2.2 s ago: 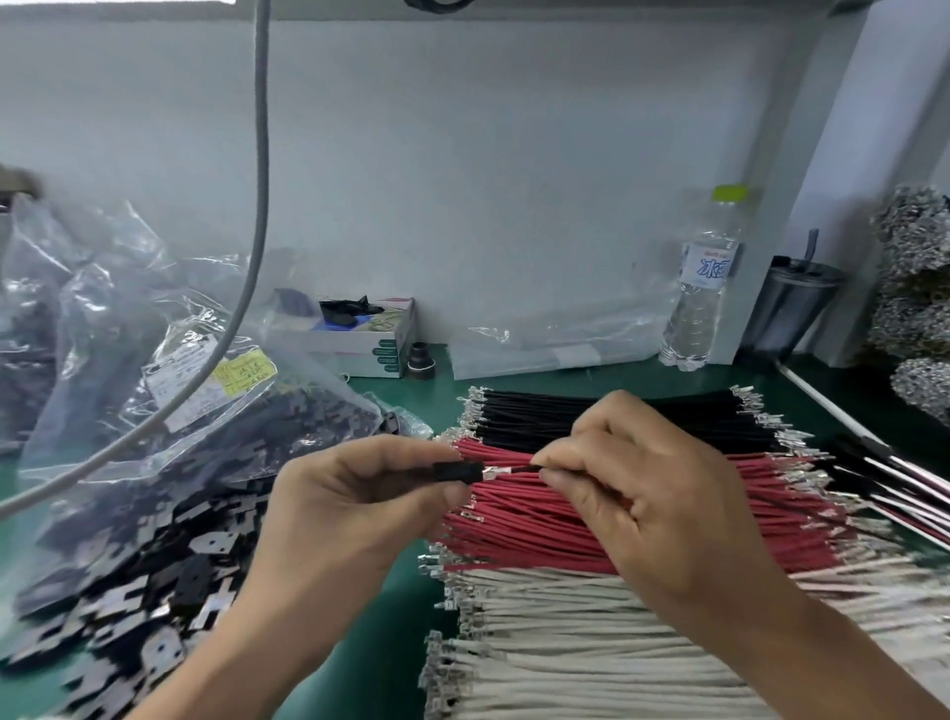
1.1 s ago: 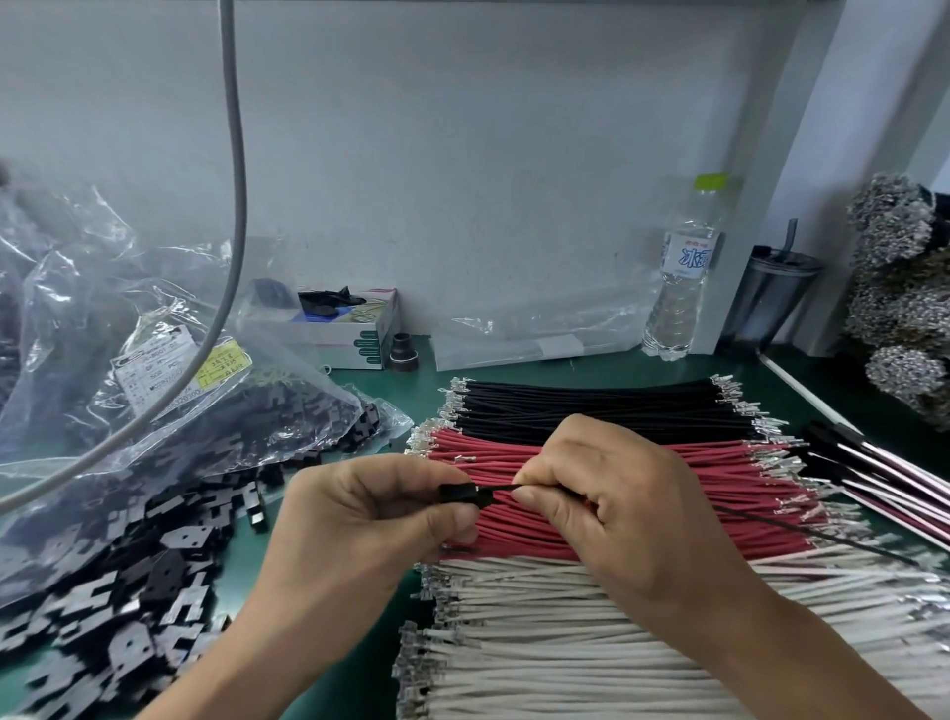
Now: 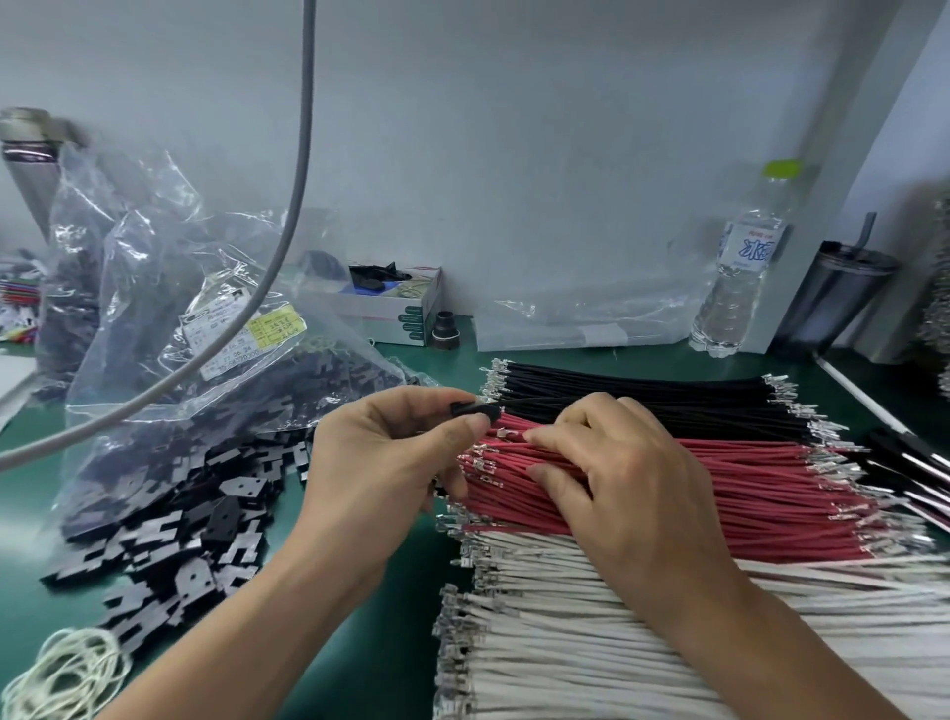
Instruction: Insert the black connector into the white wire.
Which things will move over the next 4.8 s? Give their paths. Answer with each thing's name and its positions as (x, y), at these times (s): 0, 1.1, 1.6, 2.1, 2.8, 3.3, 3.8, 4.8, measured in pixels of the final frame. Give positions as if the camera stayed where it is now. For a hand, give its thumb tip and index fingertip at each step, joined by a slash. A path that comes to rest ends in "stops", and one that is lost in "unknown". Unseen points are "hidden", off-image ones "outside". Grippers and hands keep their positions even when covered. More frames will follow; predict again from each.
black plastic connector: (473, 411) (426, 432) (442, 438) (467, 455) (474, 391) (497, 413) (504, 444) (493, 449)
black wire with terminals: (527, 414) hidden hidden hidden hidden hidden hidden (648, 491)
red wire with terminals: (520, 435) (551, 410) (526, 429) (532, 398) (547, 401) (553, 416) (532, 447) (697, 497)
left hand: (486, 424)/(476, 408) (492, 424)/(495, 424) (508, 435)/(512, 445) (530, 446)/(528, 447) (475, 401)/(477, 386) (481, 410)/(501, 404) (487, 437)/(511, 436) (518, 461)/(515, 459)
right hand: (532, 478)/(533, 454) (576, 421)/(562, 406) (541, 433)/(536, 433) (551, 402)/(550, 401) (577, 403)/(568, 406) (579, 418)/(569, 428) (561, 447)/(562, 460) outside/(571, 710)

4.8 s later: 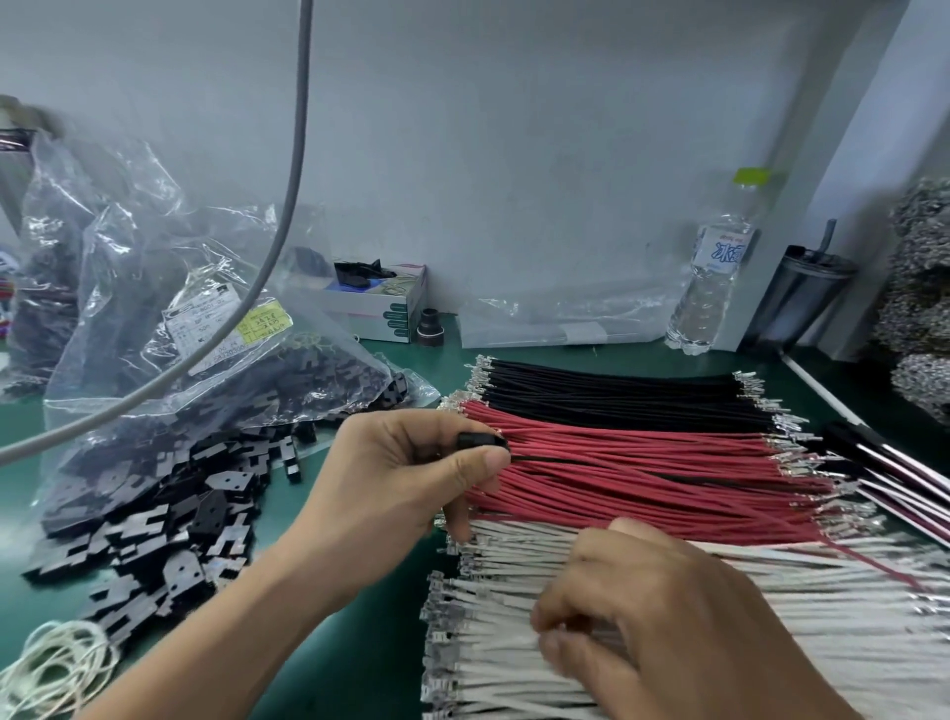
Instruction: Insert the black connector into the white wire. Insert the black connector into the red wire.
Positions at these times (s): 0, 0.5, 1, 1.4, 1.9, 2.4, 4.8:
black plastic connector: (478, 441) (473, 436) (483, 448) (490, 467) (498, 469) (502, 474) (868, 401)
black wire with terminals: (623, 478) (651, 465) (639, 481) (629, 493) (632, 504) (652, 514) hidden
red wire with terminals: (668, 482) (563, 445) (565, 456) (806, 557) (806, 555) (835, 567) hidden
white wire with terminals: (527, 629) (555, 455) (558, 460) (544, 479) (543, 483) (552, 482) (887, 497)
left hand: (501, 452)/(499, 450) (493, 458)/(495, 443) (504, 476)/(503, 449) (525, 486)/(520, 468) (522, 496)/(536, 477) (526, 499)/(533, 482) (405, 420)/(422, 385)
right hand: (534, 700)/(551, 683) (571, 468)/(581, 487) (578, 456)/(580, 470) (552, 489)/(557, 493) (555, 485)/(561, 496) (569, 474)/(564, 475) (802, 393)/(806, 379)

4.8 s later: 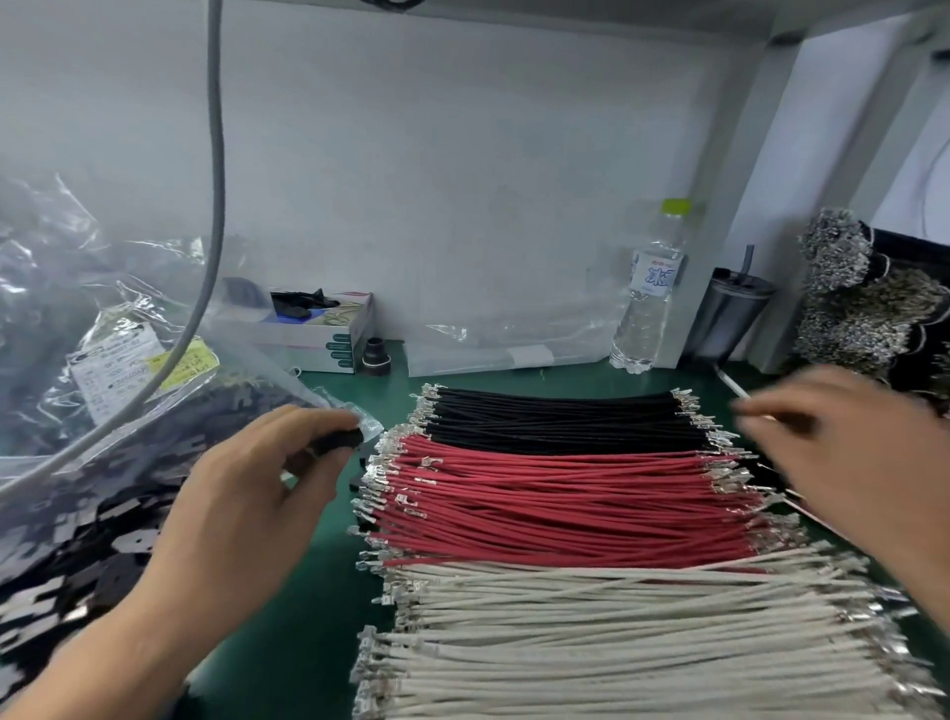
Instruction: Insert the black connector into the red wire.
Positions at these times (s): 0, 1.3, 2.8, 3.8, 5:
black plastic connector: (337, 439) (407, 481) (424, 505) (376, 450) (415, 470)
black wire with terminals: hidden (510, 285) (469, 500) (453, 429) hidden
red wire with terminals: hidden hidden hidden (447, 493) (491, 466)
left hand: (343, 462)/(359, 426) (412, 503)/(431, 476) (433, 525)/(446, 499) (391, 464)/(388, 438) (396, 473)/(423, 457)
right hand: (730, 415)/(733, 402) (533, 286)/(513, 283) (484, 492)/(478, 502) (444, 484)/(458, 481) (521, 468)/(525, 495)

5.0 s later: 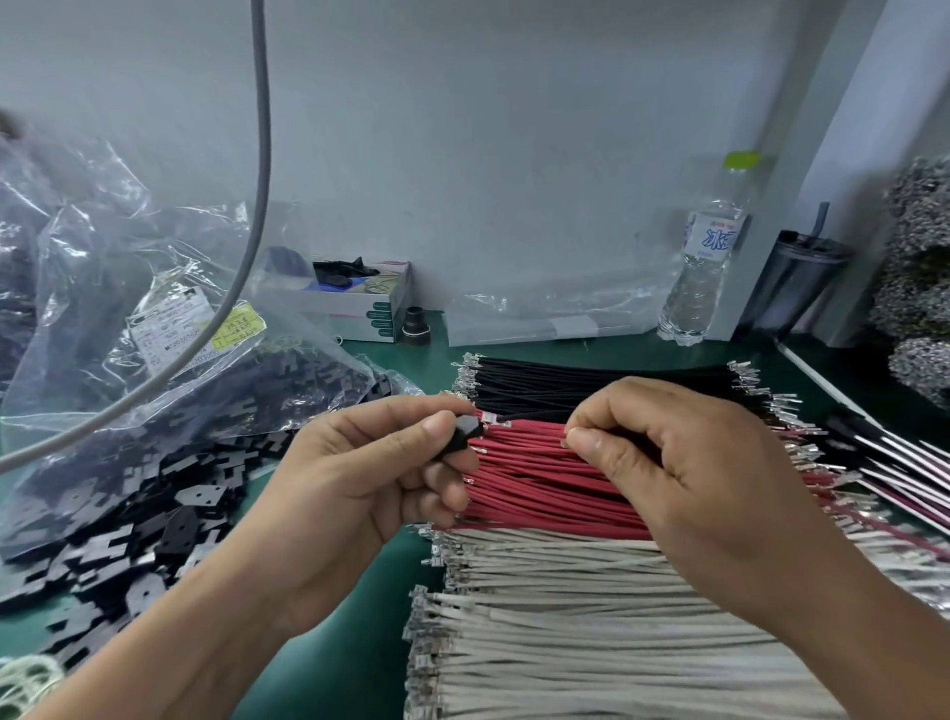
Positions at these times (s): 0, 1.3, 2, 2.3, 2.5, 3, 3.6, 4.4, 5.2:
black plastic connector: (462, 432) (455, 452) (473, 477) (470, 476) (472, 456) (445, 444) (466, 453) (483, 476) (478, 489)
black wire with terminals: hidden hidden (617, 482) (599, 492) (597, 460) (545, 456) (536, 474) (552, 496) (632, 519)
red wire with terminals: (542, 429) (534, 453) (525, 483) (517, 489) (525, 462) (560, 453) (543, 457) (549, 487) (624, 509)
white wire with terminals: hidden hidden hidden hidden hidden (521, 529) (542, 468) (545, 471) (527, 494)
left hand: (444, 433)/(469, 419) (449, 455)/(470, 449) (495, 504)/(499, 473) (495, 501)/(499, 487) (491, 474)/(499, 471) (467, 463)/(472, 437) (484, 485)/(495, 458) (521, 516)/(512, 486) (514, 509)/(507, 498)
right hand: (574, 431)/(579, 459) (559, 449)/(558, 474) (535, 477)/(552, 497) (531, 479)/(541, 502) (549, 452)/(559, 460) (534, 532)/(540, 539) (574, 467)/(570, 471) (565, 472)/(556, 473) (541, 500)/(540, 507)

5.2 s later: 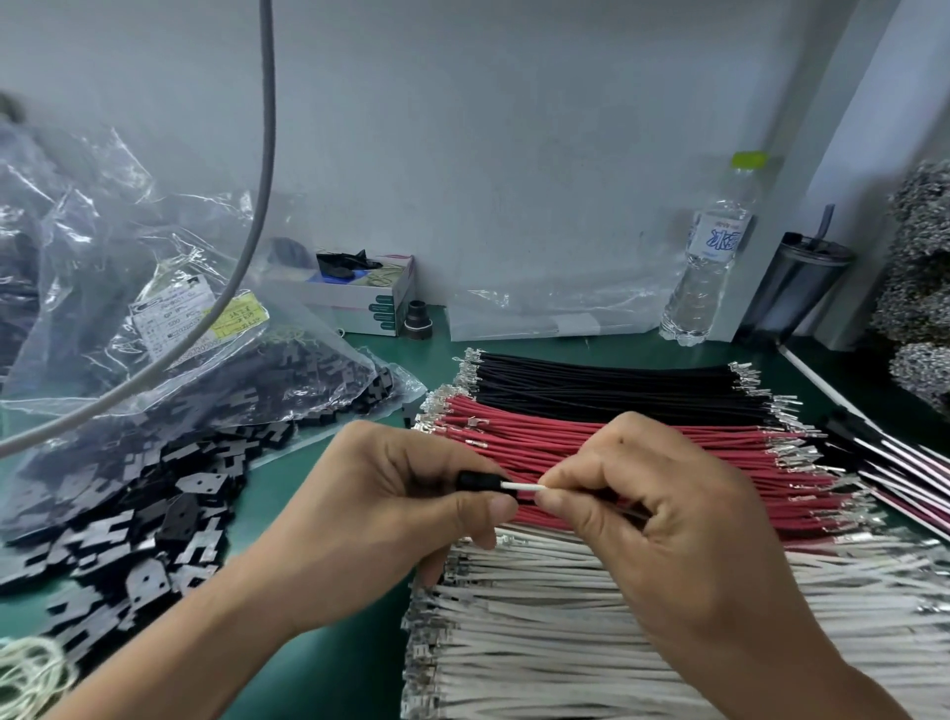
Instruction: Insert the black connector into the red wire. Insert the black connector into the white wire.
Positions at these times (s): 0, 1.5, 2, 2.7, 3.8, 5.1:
black plastic connector: hidden hidden (402, 396) (401, 385) (385, 393) (456, 445)
black wire with terminals: hidden hidden (507, 389) (541, 405) (546, 420) (523, 442)

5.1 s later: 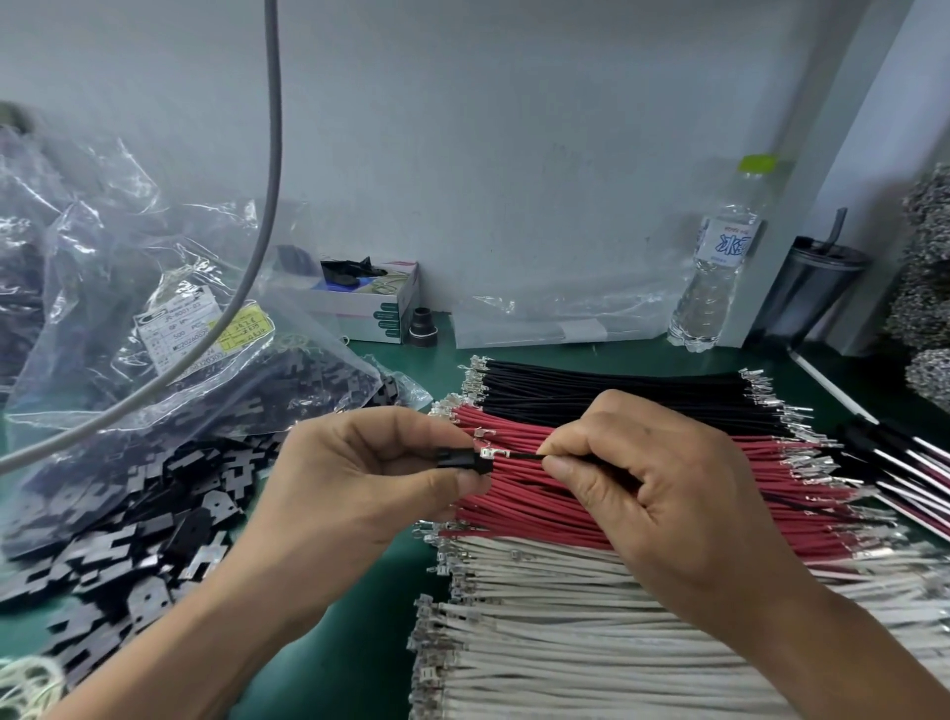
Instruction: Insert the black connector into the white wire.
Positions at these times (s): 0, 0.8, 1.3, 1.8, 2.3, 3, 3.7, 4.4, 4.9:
black plastic connector: (463, 460) (477, 477) (420, 406) (403, 404) (414, 400) (447, 426) (445, 437) (443, 448) (451, 446)
black wire with terminals: (531, 456) (517, 470) (523, 391) (512, 378) (498, 381) hidden hidden (832, 621) (755, 522)
red wire with terminals: hidden hidden hidden (502, 428) (514, 428) (516, 428) (520, 437) (500, 450) (506, 453)
left hand: (477, 497)/(474, 449) (488, 502)/(487, 458) (433, 427)/(429, 405) (419, 415)/(417, 397) (407, 413)/(413, 387) (438, 416)/(460, 410) (452, 419)/(468, 427) (460, 430)/(472, 440) (448, 419)/(475, 437)
right hand: (552, 454)/(544, 467) (530, 460)/(527, 468) (522, 438)/(512, 433) (509, 426)/(510, 428) (519, 429)/(504, 415) (551, 428)/(535, 433) (561, 438)/(548, 431) (546, 446)/(527, 433) (533, 453)/(508, 449)

